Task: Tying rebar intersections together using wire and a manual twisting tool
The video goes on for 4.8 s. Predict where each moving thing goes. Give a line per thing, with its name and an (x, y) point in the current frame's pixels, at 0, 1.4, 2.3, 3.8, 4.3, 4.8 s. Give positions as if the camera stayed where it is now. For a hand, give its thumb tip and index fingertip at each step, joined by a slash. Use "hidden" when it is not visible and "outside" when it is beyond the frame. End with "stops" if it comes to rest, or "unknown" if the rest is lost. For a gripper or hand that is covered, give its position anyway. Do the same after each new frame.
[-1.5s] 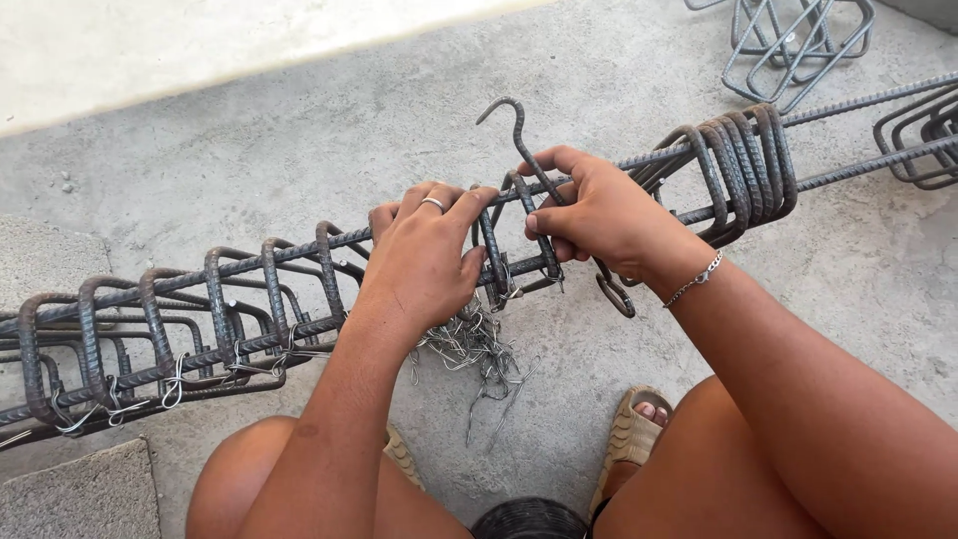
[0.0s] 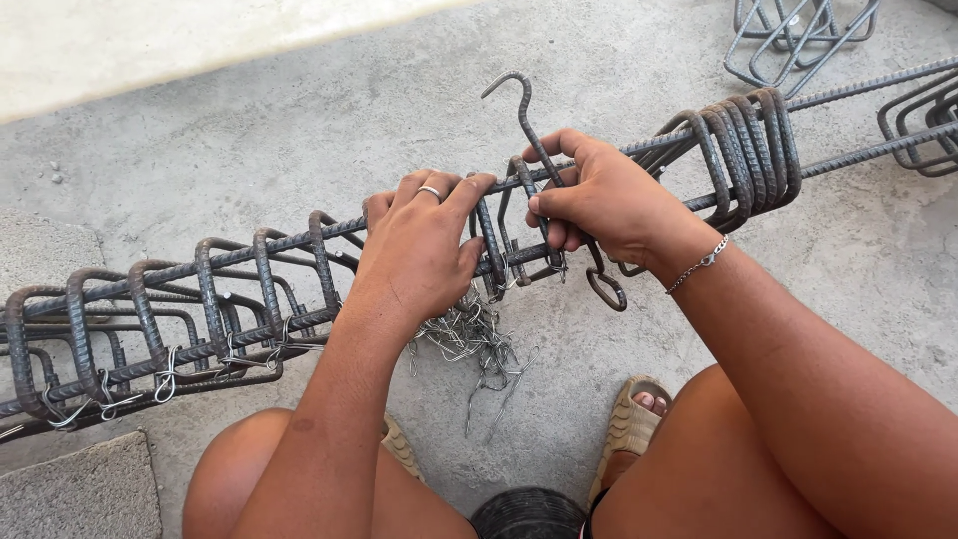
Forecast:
hooked steel wire-twisting tool: (558, 183) (799, 155) (811, 200) (724, 149) (707, 123) (664, 139)
rectangular rebar stirrup: (686, 183) (686, 183) (686, 183) (680, 200) (682, 191) (637, 208)
left hand: (471, 247)/(481, 185) (439, 216)/(455, 170) (436, 220)/(454, 162) (456, 231)/(469, 195) (456, 232)/(471, 200) (457, 222)/(473, 200)
right hand: (534, 201)/(528, 157) (797, 161)/(778, 121) (795, 206)/(760, 188) (693, 155)/(701, 127) (694, 150)/(681, 130) (637, 171)/(639, 147)

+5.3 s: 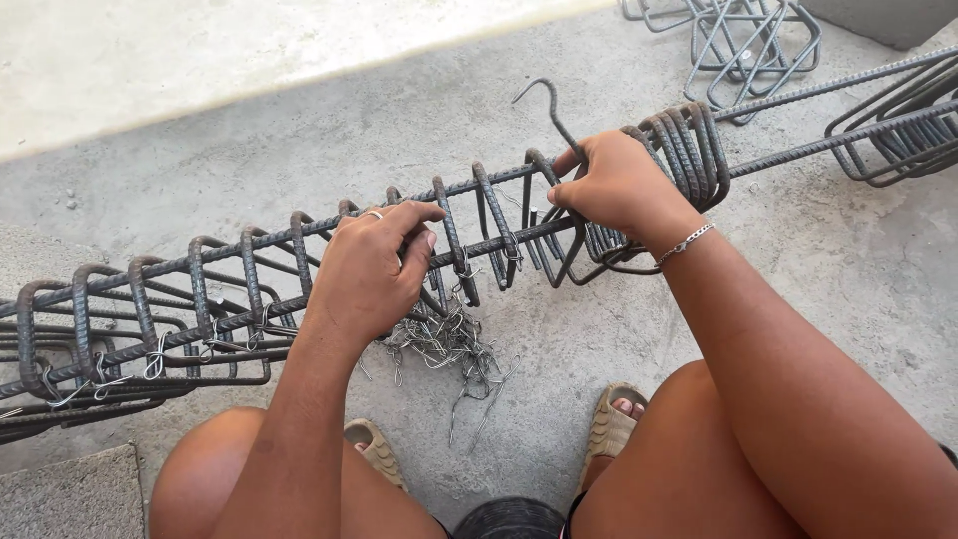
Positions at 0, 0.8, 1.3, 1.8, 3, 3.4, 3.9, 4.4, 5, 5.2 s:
hooked steel wire-twisting tool: (590, 174) (576, 168) (565, 178) (558, 178) (554, 180) (553, 179) (556, 178) (549, 166) stops
rectangular rebar stirrup: (552, 217) (545, 213) (530, 218) (531, 221) (527, 226) (528, 223) (526, 222) (526, 209) stops
left hand: (423, 237)/(443, 219) (435, 241)/(450, 225) (441, 239)/(458, 220) (445, 243)/(461, 226) (526, 267)/(521, 226) (532, 268)/(519, 219) (473, 265)/(474, 205) (445, 288)/(413, 181) (436, 272)/(415, 184) (435, 269)/(411, 184)
right hand: (559, 199)/(554, 178) (550, 193)/(541, 179) (537, 201)/(533, 188) (535, 200)/(528, 190) (534, 198)/(534, 192) (535, 200)/(532, 192) (532, 193)/(529, 186) (524, 185)/(526, 177) (523, 185)/(524, 171) (524, 184)/(524, 169)

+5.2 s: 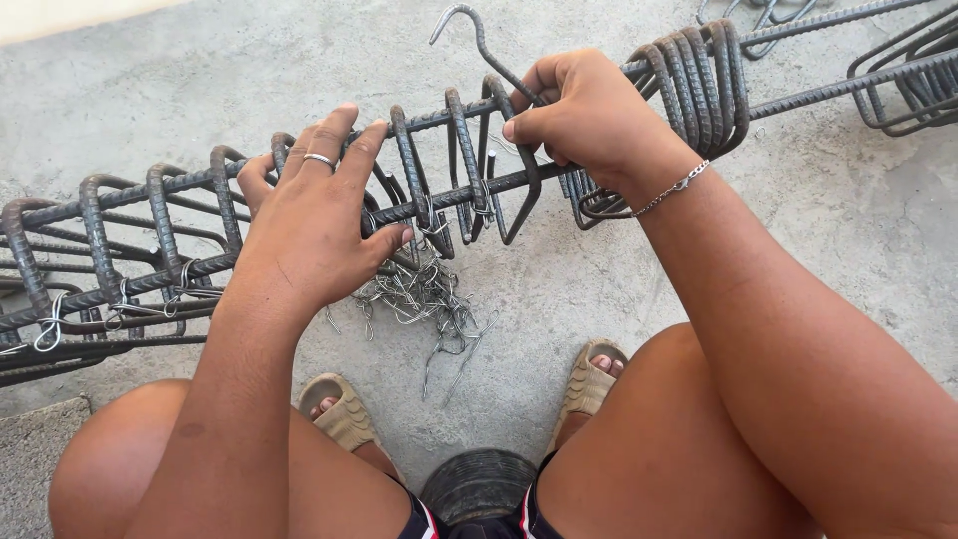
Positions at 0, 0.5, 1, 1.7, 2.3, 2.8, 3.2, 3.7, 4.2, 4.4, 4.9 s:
hooked steel wire-twisting tool: (539, 108) (538, 111) (544, 108) (590, 95) (595, 90) (658, 122) (698, 112) (725, 93) (656, 77) (628, 48) (587, 73)
right hand: (510, 133)/(511, 114) (510, 131)/(516, 118) (514, 128)/(517, 113) (549, 120)/(538, 99) (593, 93)/(561, 65) (656, 108)/(648, 70) (679, 47)/(702, 55) outside/(792, 3) outside (552, 50)/(559, 28) (524, 64)/(532, 60)

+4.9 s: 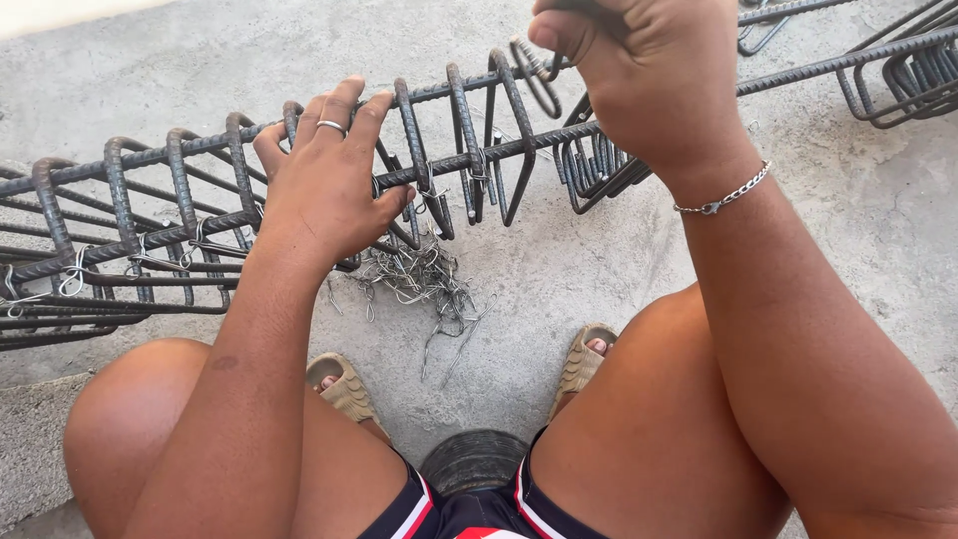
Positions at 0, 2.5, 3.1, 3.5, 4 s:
hooked steel wire-twisting tool: (587, 22) (588, 42) (593, 54) (601, 54) (682, 49)
left hand: (401, 191)/(379, 96) (401, 188)/(378, 96) (399, 186)/(380, 94) (398, 181)/(377, 87) (515, 160)/(472, 37)
right hand: (531, 16)/(537, 10) outside/(583, 49) outside/(577, 34) (564, 23)/(554, 58) (711, 41)/(690, 69)

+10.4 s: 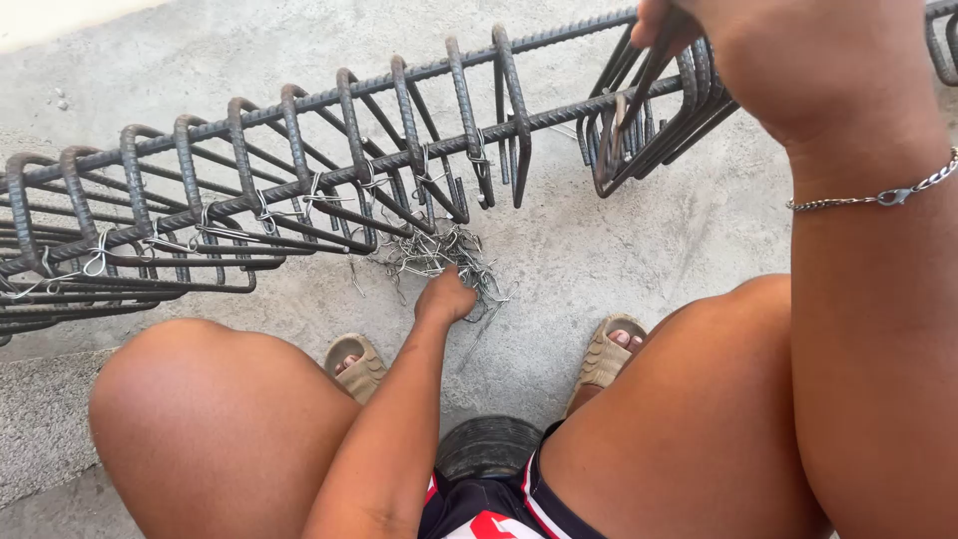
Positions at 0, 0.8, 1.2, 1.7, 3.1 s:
hooked steel wire-twisting tool: (666, 37) (539, 105) (546, 104) (574, 95) (566, 90)
right hand: (706, 0)/(680, 42) (505, 102)/(508, 97) (524, 101)/(511, 83) (540, 94)/(520, 81) (519, 74)/(508, 54)

